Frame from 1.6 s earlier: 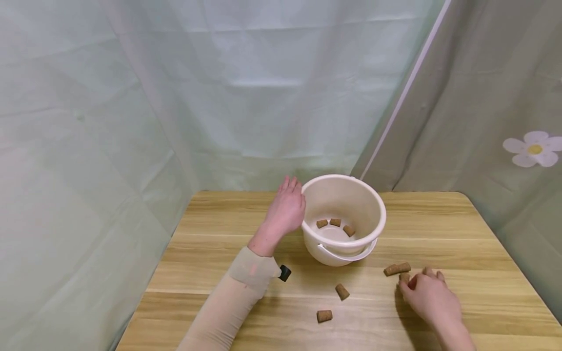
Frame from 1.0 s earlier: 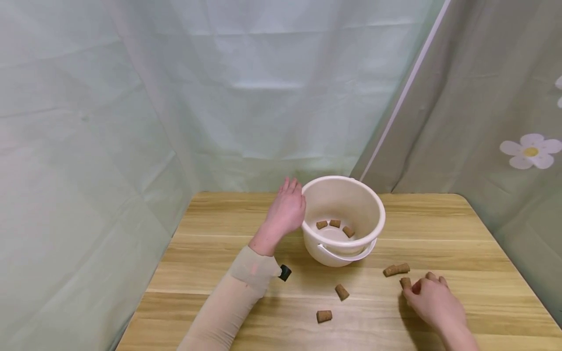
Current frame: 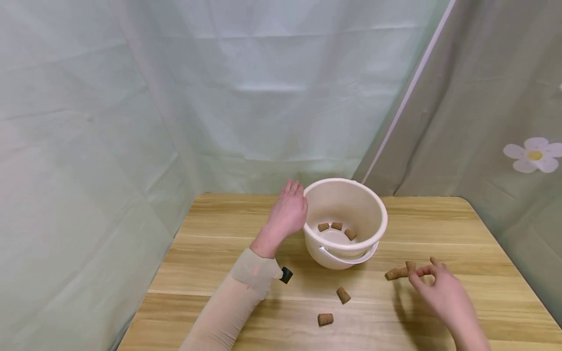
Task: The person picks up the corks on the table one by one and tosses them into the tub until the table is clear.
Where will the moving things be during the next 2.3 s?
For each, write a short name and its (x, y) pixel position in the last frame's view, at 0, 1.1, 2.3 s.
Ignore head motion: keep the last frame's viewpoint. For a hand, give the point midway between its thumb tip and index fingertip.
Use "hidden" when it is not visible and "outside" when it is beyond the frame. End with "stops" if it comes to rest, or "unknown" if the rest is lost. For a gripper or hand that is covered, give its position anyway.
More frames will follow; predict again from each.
brown cork: (411, 267) (396, 241) (367, 227)
right hand: (404, 274) (388, 251) (360, 236)

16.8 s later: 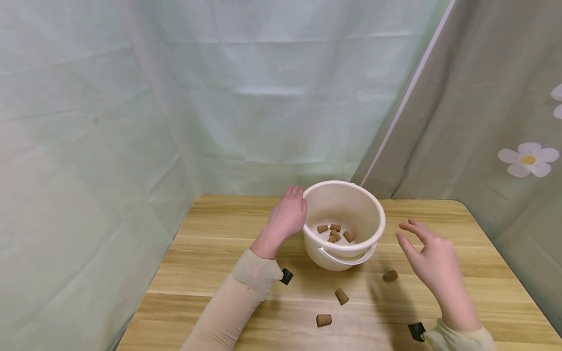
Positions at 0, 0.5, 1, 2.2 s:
right hand: (390, 230) (391, 247) (387, 262) (378, 272)

